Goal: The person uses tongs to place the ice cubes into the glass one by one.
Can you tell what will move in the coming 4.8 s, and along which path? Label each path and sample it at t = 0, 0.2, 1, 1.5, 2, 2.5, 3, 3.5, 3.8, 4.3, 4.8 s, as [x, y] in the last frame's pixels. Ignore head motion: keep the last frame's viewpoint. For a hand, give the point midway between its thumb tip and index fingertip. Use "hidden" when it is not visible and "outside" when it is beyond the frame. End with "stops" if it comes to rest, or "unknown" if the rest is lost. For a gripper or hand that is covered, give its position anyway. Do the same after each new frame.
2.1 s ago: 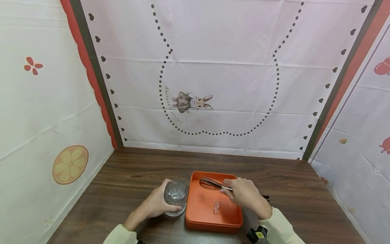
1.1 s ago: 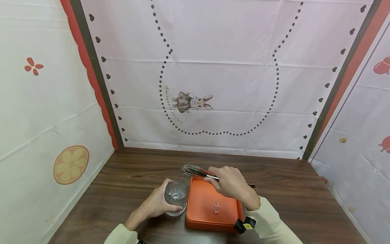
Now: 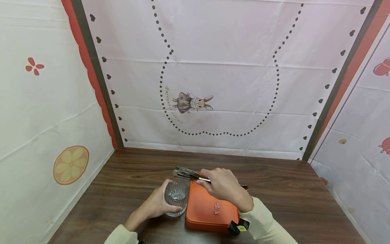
metal tongs: [201, 178] [201, 178] [200, 179] [207, 180] [215, 181] [225, 182] [234, 187] [236, 193] [236, 197] [236, 200] [232, 203]
right hand: [192, 181] [192, 182] [190, 181] [197, 181] [206, 184] [216, 185] [226, 191] [228, 196] [228, 200] [227, 203] [223, 205]

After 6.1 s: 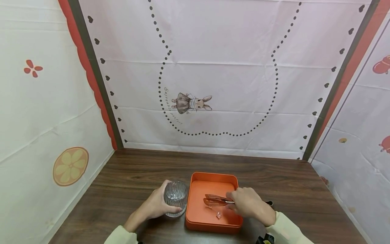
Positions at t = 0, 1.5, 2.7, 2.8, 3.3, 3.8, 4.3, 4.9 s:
metal tongs: [229, 201] [228, 187] [215, 181] [213, 180] [208, 179] [206, 179] [203, 181] [207, 181]
clear ice cube: [208, 204] [205, 184] [191, 176] [189, 175] [184, 174] [181, 175] [178, 176] hidden
right hand: [221, 205] [220, 190] [208, 187] [207, 186] [201, 184] [198, 184] stops

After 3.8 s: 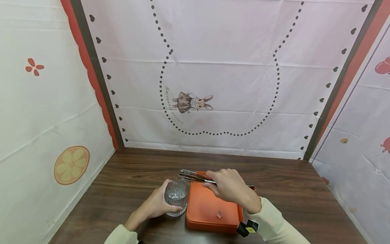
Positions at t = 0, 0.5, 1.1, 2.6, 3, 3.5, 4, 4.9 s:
metal tongs: [207, 179] [204, 181] [208, 181] [227, 190] [229, 193] [233, 198] [237, 205] [238, 207]
right hand: [199, 184] [196, 185] [198, 184] [217, 192] [220, 195] [225, 201] [230, 207] [229, 211]

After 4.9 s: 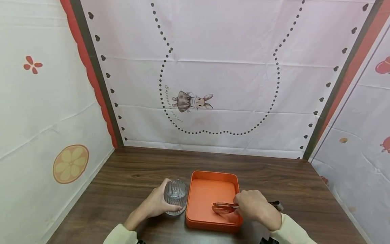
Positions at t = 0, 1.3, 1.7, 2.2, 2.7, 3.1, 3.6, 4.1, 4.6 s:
metal tongs: [237, 206] [235, 205] [231, 203] [227, 195] [224, 190] [220, 186] [212, 183] [205, 182] [202, 181]
clear ice cube: [218, 210] [214, 207] [210, 202] [204, 192] [201, 185] [198, 180] [189, 178] [182, 176] [179, 177]
right hand: [229, 211] [226, 209] [222, 206] [218, 198] [216, 194] [214, 190] [205, 187] [198, 185] [194, 186]

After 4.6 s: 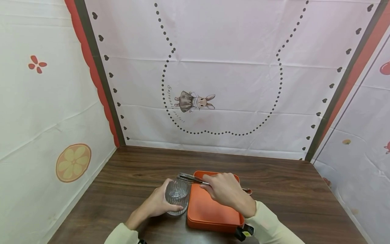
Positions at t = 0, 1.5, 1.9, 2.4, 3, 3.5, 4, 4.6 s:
metal tongs: [204, 182] [212, 184] [225, 182] [240, 182] [259, 183] [266, 187] [267, 193] [268, 194]
right hand: [196, 186] [202, 185] [215, 182] [228, 181] [248, 183] [255, 185] [255, 191] [255, 193]

